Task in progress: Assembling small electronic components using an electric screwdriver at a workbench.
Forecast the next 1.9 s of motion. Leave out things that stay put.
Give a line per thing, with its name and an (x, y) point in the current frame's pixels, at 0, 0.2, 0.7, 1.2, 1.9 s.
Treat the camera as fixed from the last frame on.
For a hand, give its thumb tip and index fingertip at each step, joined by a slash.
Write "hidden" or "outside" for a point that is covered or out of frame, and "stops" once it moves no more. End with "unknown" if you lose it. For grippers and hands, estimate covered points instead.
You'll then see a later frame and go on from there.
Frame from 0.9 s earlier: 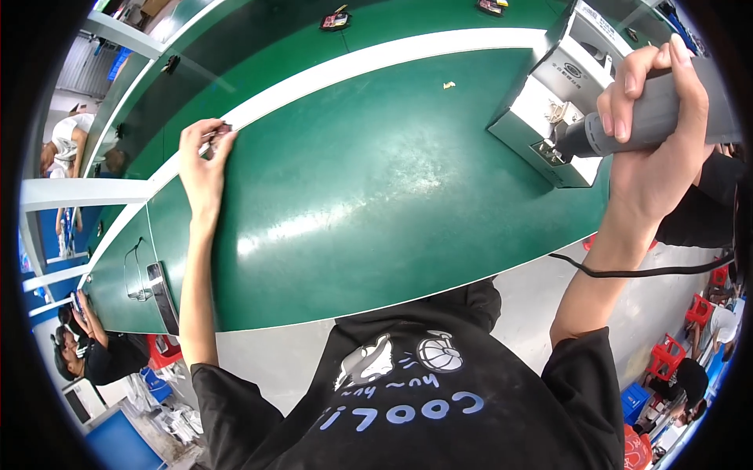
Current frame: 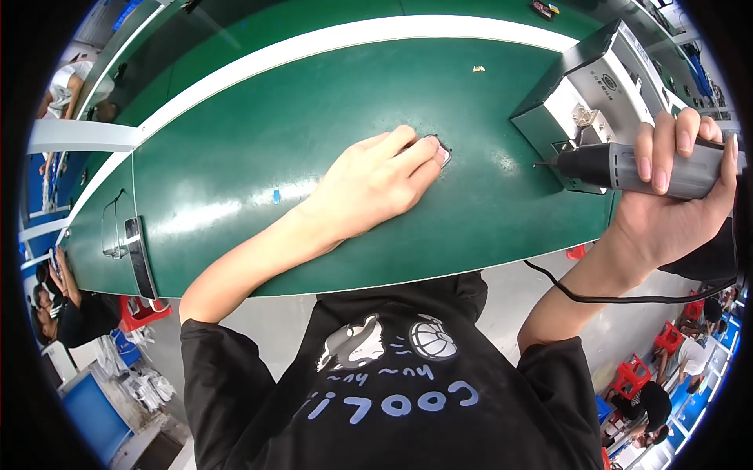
grey electric screwdriver: (647, 168) (640, 175) (633, 202) (637, 227) (617, 228)
left hand: (413, 176)/(437, 151) (421, 178)/(442, 158) (493, 230)/(489, 185) (488, 230)/(490, 217) (474, 233)/(475, 219)
right hand: (728, 154)/(702, 136) (725, 156)/(703, 142) (730, 184)/(702, 176) (734, 237)/(713, 201) (734, 243)/(702, 198)

